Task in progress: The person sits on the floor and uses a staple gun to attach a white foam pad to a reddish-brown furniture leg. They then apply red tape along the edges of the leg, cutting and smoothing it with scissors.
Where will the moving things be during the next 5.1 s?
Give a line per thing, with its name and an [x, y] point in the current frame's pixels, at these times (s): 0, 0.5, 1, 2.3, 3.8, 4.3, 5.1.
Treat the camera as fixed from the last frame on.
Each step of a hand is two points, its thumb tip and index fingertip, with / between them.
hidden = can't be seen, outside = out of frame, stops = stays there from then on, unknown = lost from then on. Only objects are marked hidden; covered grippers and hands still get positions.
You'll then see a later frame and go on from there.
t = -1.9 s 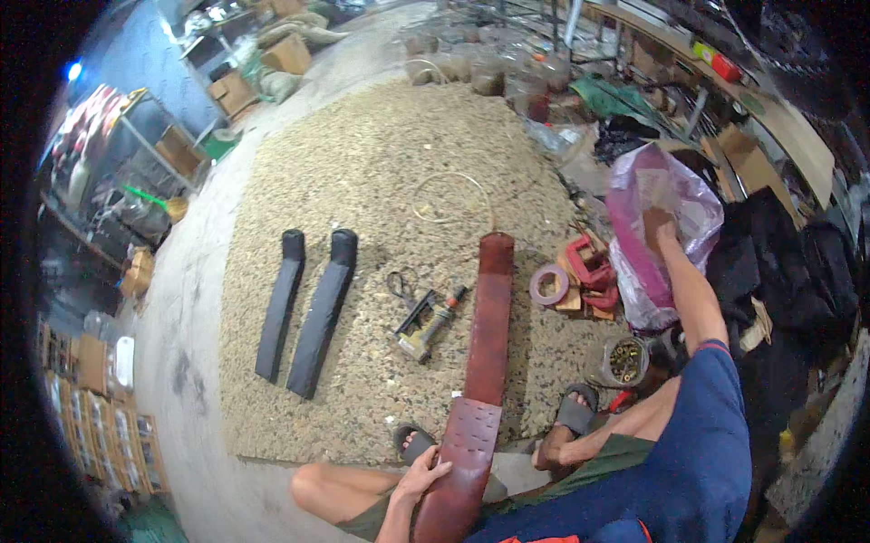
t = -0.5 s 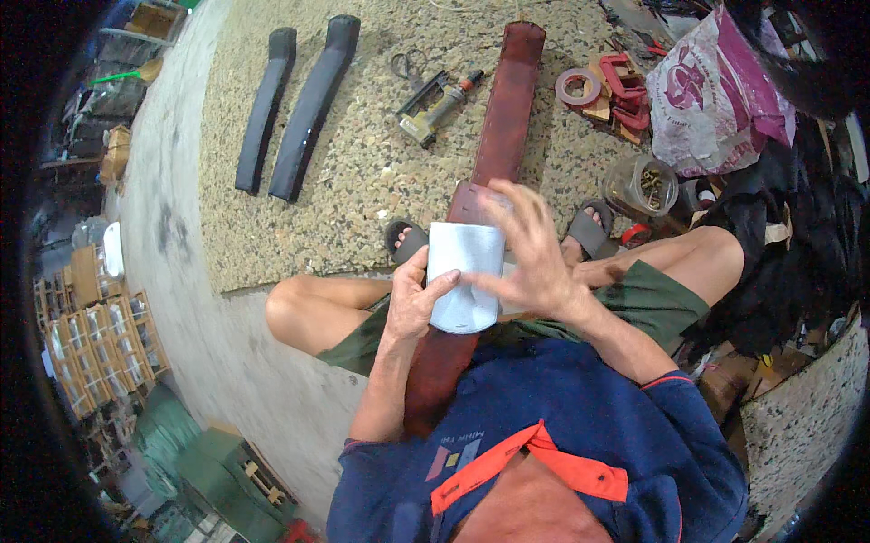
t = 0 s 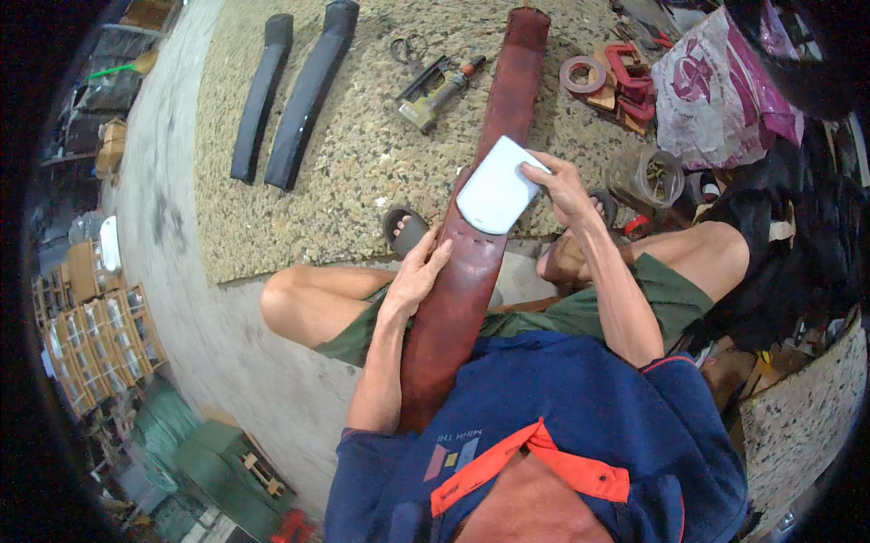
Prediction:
reddish-brown upholstered furniture leg: [458, 296] [431, 280] [384, 304] [387, 274] [401, 280] [397, 281] [404, 288]
white pad with rounded end: [502, 186] [439, 174] [365, 213] [380, 180] [398, 188] [394, 187] [404, 189]
left hand: [449, 244]/[441, 220] [401, 234]/[382, 196] [328, 180]/[309, 147] [355, 173]/[334, 137] [379, 174]/[359, 143] [373, 174]/[355, 143] [396, 195]/[393, 186]
right hand: [520, 168]/[517, 155] [447, 141]/[447, 118] [403, 155]/[394, 130] [415, 142]/[404, 126] [430, 149]/[419, 138] [434, 147]/[427, 134] [428, 155]/[427, 140]

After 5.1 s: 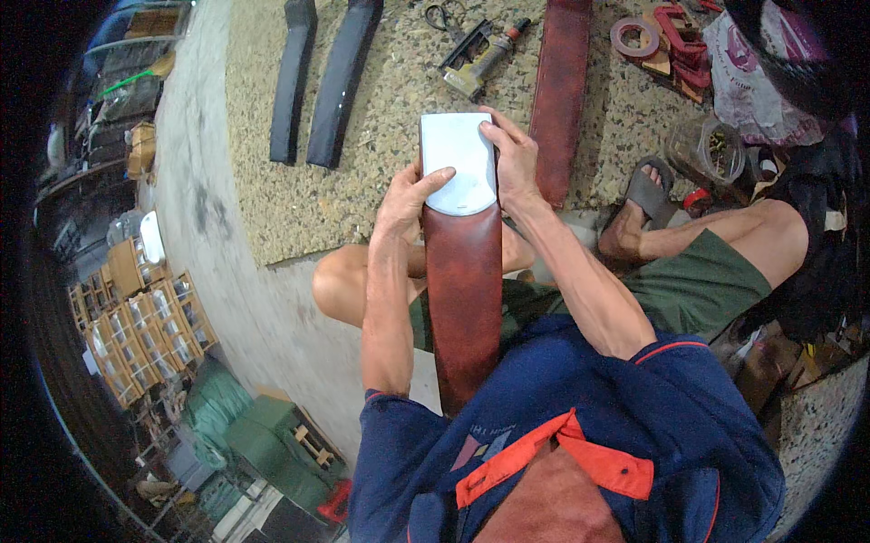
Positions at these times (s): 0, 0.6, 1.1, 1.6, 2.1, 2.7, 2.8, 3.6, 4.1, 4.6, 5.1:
white pad with rounded end: [458, 163] [437, 159] [456, 160] [458, 161] [458, 161] [453, 160] [458, 160] [458, 155] [461, 150] [460, 154] [456, 160]
thin marking pen: hidden hidden hidden hidden hidden hidden hidden [514, 190] [454, 206] [467, 163] [478, 124]
left hand: [451, 171]/[445, 159] [428, 175]/[426, 158] [450, 172]/[442, 151] [461, 175]/[415, 116] [458, 175]/[413, 119] [449, 176]/[416, 120] [452, 173]/[417, 118] [459, 170]/[426, 118] [461, 168]/[426, 116] [461, 170]/[425, 119] [456, 173]/[419, 121]
right hand: [482, 126]/[479, 110] [476, 161]/[468, 154] [475, 123]/[470, 107] [484, 122]/[472, 107] [482, 122]/[471, 107] [723, 138]/[719, 127] [718, 159]/[710, 147] [487, 202]/[477, 194] [444, 209]/[439, 200] [465, 219]/[460, 214] [501, 204]/[498, 195]

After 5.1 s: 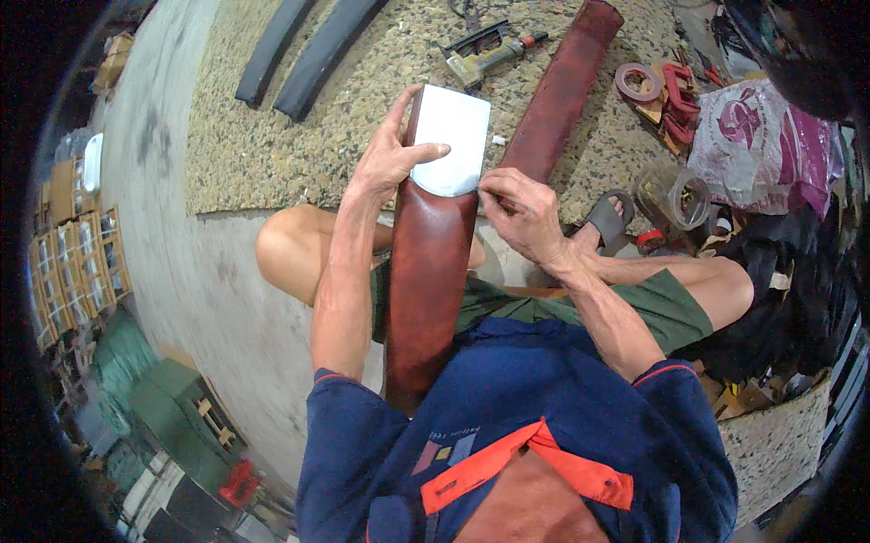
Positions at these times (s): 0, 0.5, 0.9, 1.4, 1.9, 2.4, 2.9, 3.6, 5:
reddish-brown upholstered furniture leg: [430, 248] [437, 252] [464, 256] [454, 250] [454, 244] [454, 239] [467, 258] [488, 301] [488, 305]
white pad with rounded end: [449, 140] [456, 147] [537, 94] [608, 140] stops
yellow pneumatic staple gun: [485, 56] [485, 56] [485, 56] [485, 56] [485, 56] [483, 58] [510, 43] [595, 280] [585, 286]
thin marking pen: [485, 111] [501, 83] hidden hidden hidden hidden hidden hidden hidden
left hand: [448, 152]/[420, 90] [456, 157]/[431, 84] [474, 255]/[452, 181] [447, 263]/[436, 205] [442, 261]/[426, 205] [448, 260]/[431, 225] [462, 297]/[440, 230] [482, 334]/[471, 262] [490, 340]/[477, 267]
right hand: [484, 194]/[487, 185] [491, 108]/[490, 97] [573, 83]/[562, 93] [609, 155]/[609, 171] [606, 167]/[620, 176] [492, 81]/[484, 69] [511, 40]/[502, 33] [622, 294]/[587, 256] [622, 310]/[583, 264]

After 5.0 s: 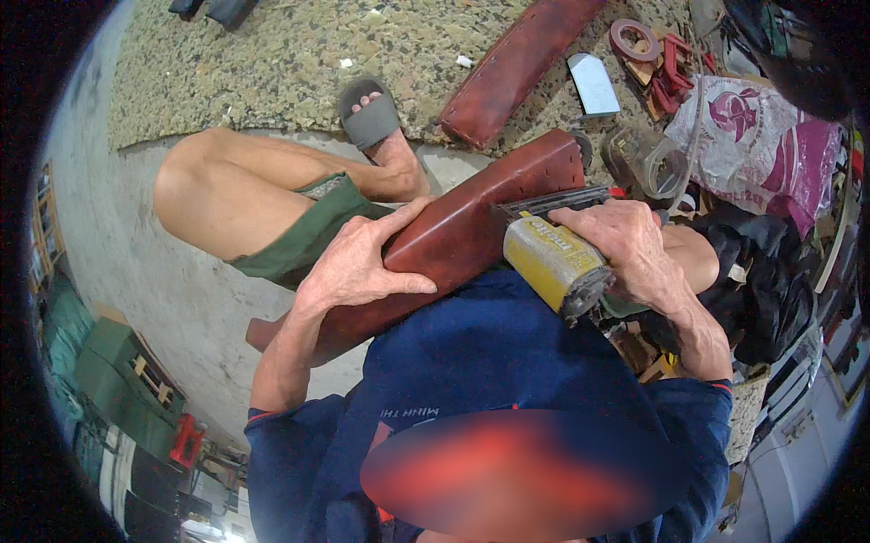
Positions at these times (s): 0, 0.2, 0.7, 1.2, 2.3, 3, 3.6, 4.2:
reddish-brown upholstered furniture leg: [435, 248] [435, 247] [433, 240] [434, 241] [426, 241] [426, 255] [422, 255] [420, 259]
yellow pneumatic staple gun: [563, 244] [561, 242] [566, 243] [563, 251] [551, 246] [563, 261] [548, 258] [560, 261]
left hand: [436, 293]/[423, 201] [436, 292]/[422, 199] [428, 283]/[419, 193] [429, 284]/[421, 195] [424, 280]/[420, 195] [420, 287]/[433, 205] [426, 289]/[438, 207] [428, 285]/[440, 209]
right hand: [591, 272]/[558, 216] [587, 265]/[556, 213] [590, 263]/[564, 219] [588, 271]/[558, 223] [585, 255]/[563, 219] [590, 267]/[561, 229] [587, 268]/[561, 231] [596, 265]/[568, 235]

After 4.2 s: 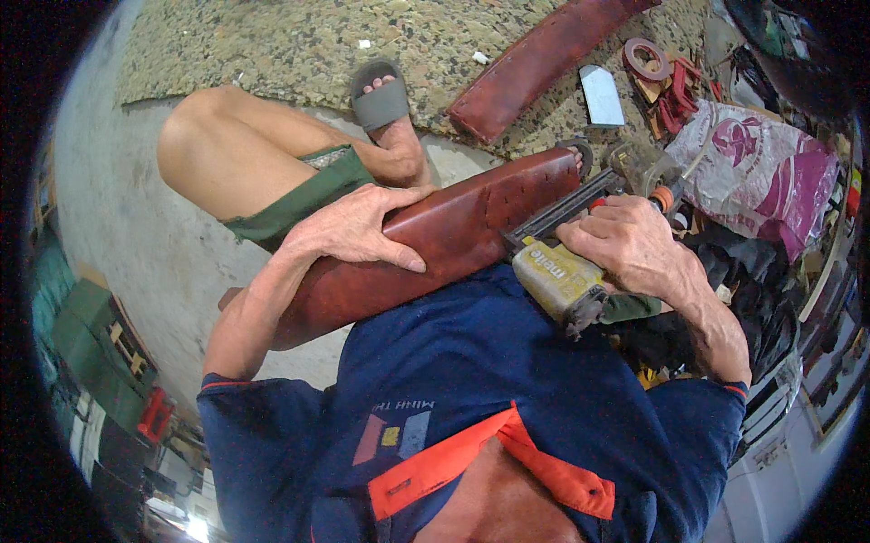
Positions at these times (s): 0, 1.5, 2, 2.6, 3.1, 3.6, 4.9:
reddish-brown upholstered furniture leg: [417, 247] [295, 212] [278, 210] [271, 210] [272, 210] [281, 205] [359, 146]
yellow pneumatic staple gun: [565, 255] [556, 238] [482, 251] [466, 246] [463, 244] [478, 236] [514, 163]
left hand: [424, 274]/[443, 200] [291, 230]/[337, 142] [310, 230]/[362, 147] [314, 228]/[359, 158] [317, 224]/[360, 155] [321, 204]/[357, 126] [359, 189]/[316, 113]
right hand: [592, 271]/[568, 237] [581, 243]/[554, 196] [524, 263]/[485, 222] [510, 255]/[474, 217] [505, 252]/[473, 216] [512, 250]/[484, 199] [475, 189]/[497, 125]

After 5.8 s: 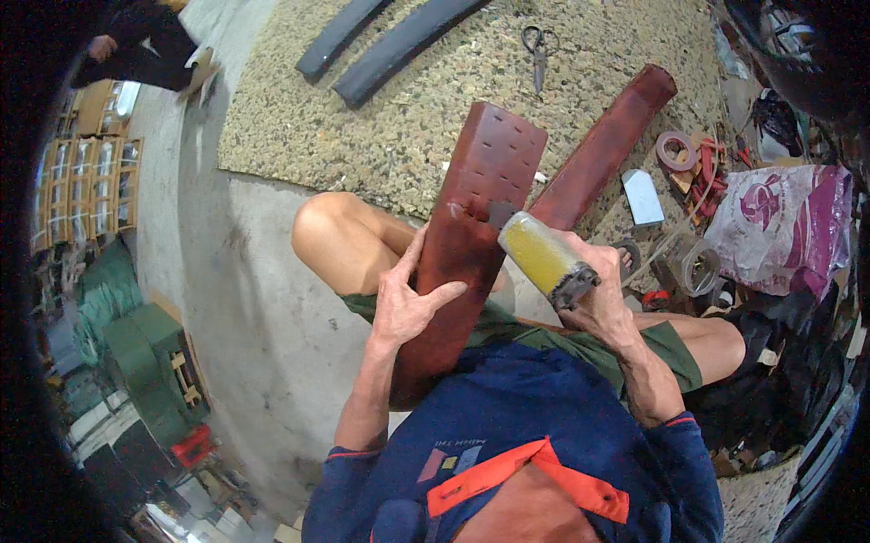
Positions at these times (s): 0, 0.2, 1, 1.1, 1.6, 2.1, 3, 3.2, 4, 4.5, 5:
reddish-brown upholstered furniture leg: [459, 258] [460, 261] [461, 264] [461, 263] [460, 268] [486, 289] [612, 278] [645, 302] [631, 301] [609, 293] [614, 263]
yellow pneumatic staple gun: [549, 258] [536, 252] [526, 244] [547, 232] [728, 160] [710, 194] stops
left hand: [464, 285]/[431, 224] [468, 285]/[434, 224] [463, 289]/[436, 232] [462, 291]/[435, 233] [462, 277]/[431, 229] [475, 304]/[470, 247] [585, 224]/[589, 186] [555, 171]/[568, 139] [355, 204]/[347, 194] [583, 310]/[618, 258] [601, 271]/[623, 230]
right hand: [540, 282]/[542, 235] [528, 272]/[530, 227] [546, 270]/[530, 220] [567, 250]/[561, 205] [715, 156]/[713, 148] [639, 196]/[644, 167] [648, 337]/[669, 320] [638, 337]/[662, 329] [666, 365]/[690, 358] [673, 320]/[667, 316] [654, 276]/[648, 276]

